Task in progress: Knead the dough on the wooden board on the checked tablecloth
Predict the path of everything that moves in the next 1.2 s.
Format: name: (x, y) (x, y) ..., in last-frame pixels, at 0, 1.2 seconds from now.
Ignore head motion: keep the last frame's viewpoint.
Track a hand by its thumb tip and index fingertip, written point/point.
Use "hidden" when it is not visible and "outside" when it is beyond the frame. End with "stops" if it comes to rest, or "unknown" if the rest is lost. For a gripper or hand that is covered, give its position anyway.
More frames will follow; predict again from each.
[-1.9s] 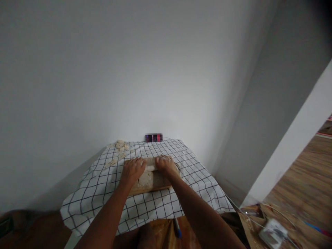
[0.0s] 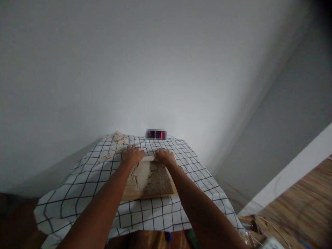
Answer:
pale wooden rolling pin: (148, 158) (150, 177)
right hand: (159, 152)/(158, 154) (162, 175)/(158, 172)

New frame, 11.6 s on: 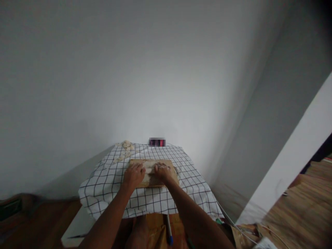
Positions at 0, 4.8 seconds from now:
pale wooden rolling pin: (149, 171) (153, 165)

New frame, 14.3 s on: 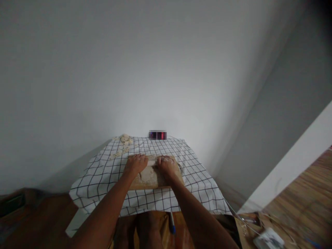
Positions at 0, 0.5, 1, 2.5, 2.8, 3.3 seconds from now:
pale wooden rolling pin: (152, 163) (151, 166) (145, 182) (151, 157) (150, 158) (150, 163)
left hand: (144, 160)/(144, 160) (145, 161)/(145, 159) (139, 164)/(143, 157) (144, 149)/(142, 151) (143, 152)/(142, 151) (141, 159)/(140, 160)
right hand: (160, 161)/(159, 162) (160, 164)/(158, 164) (157, 166)/(155, 163) (158, 149)/(159, 151) (159, 154)/(159, 156) (160, 162)/(159, 163)

